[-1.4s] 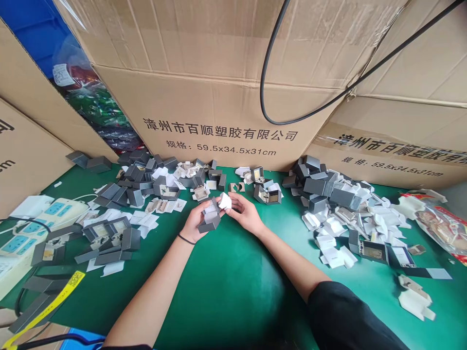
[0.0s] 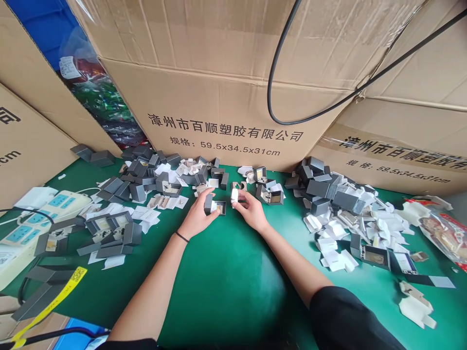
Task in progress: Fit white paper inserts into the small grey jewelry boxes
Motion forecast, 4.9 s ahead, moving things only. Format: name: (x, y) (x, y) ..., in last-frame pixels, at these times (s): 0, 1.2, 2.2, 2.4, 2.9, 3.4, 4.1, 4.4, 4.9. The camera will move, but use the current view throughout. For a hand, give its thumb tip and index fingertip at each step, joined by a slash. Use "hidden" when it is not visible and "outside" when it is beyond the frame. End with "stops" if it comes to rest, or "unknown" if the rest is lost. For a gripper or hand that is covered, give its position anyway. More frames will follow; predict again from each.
folded white paper insert: (235, 195) (223, 203) (223, 205) (222, 205) (222, 207) (222, 206) (223, 206) (223, 206) (221, 210)
right hand: (233, 203)/(234, 191) (225, 212)/(221, 196) (226, 216)/(219, 198) (225, 214)/(218, 199) (226, 217)/(226, 207) (232, 219)/(226, 208) (226, 214)/(224, 199) (223, 214)/(220, 205) (223, 216)/(220, 211)

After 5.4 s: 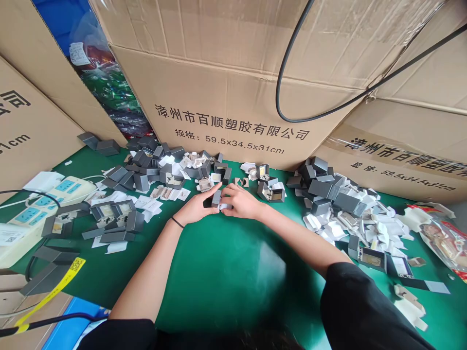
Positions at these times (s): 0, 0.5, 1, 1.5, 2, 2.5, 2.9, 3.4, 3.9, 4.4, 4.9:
small grey jewelry box: (214, 200) (214, 200) (220, 201) (231, 198) (230, 203) (229, 203) (224, 206) (227, 205) (228, 206) (235, 204) (228, 202)
folded white paper insert: (222, 203) (222, 203) (222, 202) (231, 202) (230, 205) (230, 206) (225, 208) (229, 208) (226, 210) (232, 207) (226, 204)
left hand: (221, 210)/(220, 182) (221, 210)/(220, 182) (220, 209)/(218, 182) (227, 200)/(224, 186) (229, 202)/(229, 205) (229, 200)/(227, 197) (224, 200)/(221, 195) (228, 203)/(227, 195) (225, 202)/(226, 198) (227, 204)/(234, 200) (221, 197)/(228, 198)
right hand: (223, 211)/(220, 206) (223, 215)/(219, 206) (234, 191)/(228, 197) (232, 199)/(236, 202) (232, 202)/(238, 207) (232, 202)/(236, 207) (228, 206)/(232, 211) (234, 201)/(230, 202) (235, 211)/(234, 203) (240, 202)/(239, 200) (234, 206)/(236, 205)

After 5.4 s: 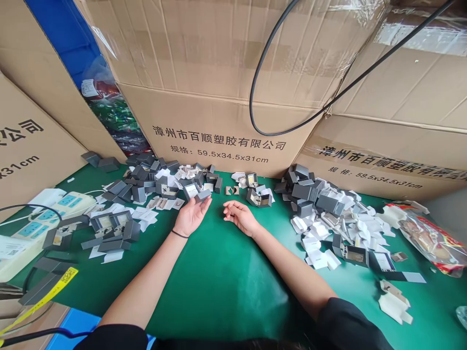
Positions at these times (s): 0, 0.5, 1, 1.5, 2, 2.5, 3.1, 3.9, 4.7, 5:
small grey jewelry box: (199, 194) (210, 201) (223, 218) (227, 218) (226, 213) (227, 206) (333, 195) hidden hidden hidden
folded white paper insert: (192, 192) (215, 200) hidden hidden hidden hidden hidden hidden hidden hidden
left hand: (196, 195)/(202, 187) (217, 207)/(206, 193) (216, 215)/(228, 207) (215, 216)/(232, 204) (218, 217)/(233, 206) (224, 214)/(228, 195) (314, 203)/(339, 182) (287, 225)/(302, 222) (195, 214)/(205, 211) (197, 201)/(203, 196)
right hand: (229, 204)/(225, 206) (229, 205)/(226, 206) (222, 216)/(221, 214) (225, 211)/(226, 217) (224, 211)/(226, 212) (229, 209)/(229, 199) (322, 205)/(322, 197) (315, 202)/(309, 205) (214, 185)/(217, 175) (220, 192)/(219, 181)

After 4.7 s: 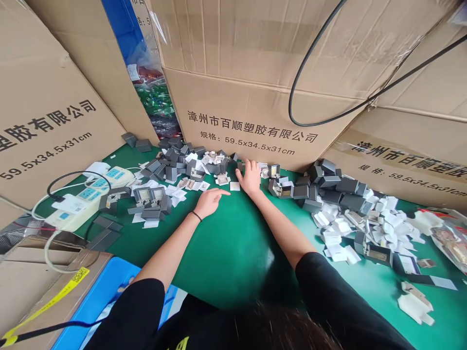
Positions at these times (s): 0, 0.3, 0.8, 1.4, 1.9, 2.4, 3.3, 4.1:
grey jewelry box with yellowish interior: (217, 168) (217, 168) (225, 178) (213, 179) (217, 183) (248, 181) stops
left hand: (221, 195)/(229, 194) (224, 183)/(228, 180) (222, 181)/(225, 176) (205, 173)/(217, 172) (211, 176)/(224, 177) (242, 172)/(253, 174) (237, 172)/(247, 175) (239, 173)/(247, 173)
right hand: (239, 170)/(242, 162) (244, 177)/(243, 168) (232, 197)/(222, 190) (261, 173)/(258, 170) (255, 168)/(252, 165) (263, 181)/(261, 175) (260, 181)/(258, 180) (262, 181)/(259, 180)

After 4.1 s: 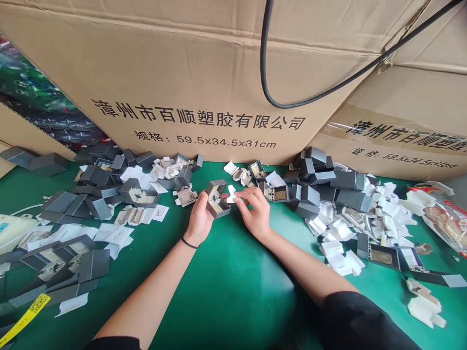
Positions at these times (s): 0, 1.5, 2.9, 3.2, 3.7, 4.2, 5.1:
grey jewelry box with yellowish interior: (217, 199) (225, 204) (225, 201) (226, 202) (226, 204) (219, 201) (217, 202)
folded white paper insert: (232, 194) (223, 207) (224, 203) (226, 203) (226, 202) (221, 201) (219, 201)
left hand: (205, 191)/(217, 187) (215, 193)/(223, 188) (220, 198)/(227, 187) (222, 198)/(228, 189) (228, 205)/(227, 192) (221, 197)/(222, 191) (219, 197)/(220, 193)
right hand: (238, 198)/(234, 197) (229, 200)/(231, 202) (232, 203)/(231, 200) (232, 201)/(232, 204) (231, 203)/(234, 206) (221, 214)/(219, 210) (218, 221)/(217, 210)

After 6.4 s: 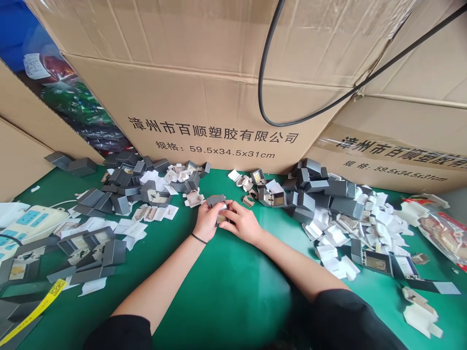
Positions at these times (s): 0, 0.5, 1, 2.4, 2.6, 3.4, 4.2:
grey jewelry box with yellowish interior: (218, 208) (221, 201) (218, 203) (196, 221) (215, 226) (225, 207) (233, 209)
folded white paper insert: (223, 207) (223, 203) (218, 207) (198, 223) (215, 229) (225, 209) (231, 211)
flat white square insert: hidden hidden hidden (230, 197) (239, 195) (238, 199) (240, 203)
left hand: (226, 201)/(225, 199) (224, 202)/(225, 195) (223, 202)/(222, 191) (191, 211)/(202, 203) (212, 216)/(222, 213) (217, 198)/(230, 194) (226, 203)/(232, 202)
right hand: (219, 226)/(219, 213) (223, 216)/(222, 210) (221, 212)/(221, 209) (237, 195)/(235, 201) (245, 195)/(244, 199) (241, 201)/(240, 193) (240, 202)/(236, 202)

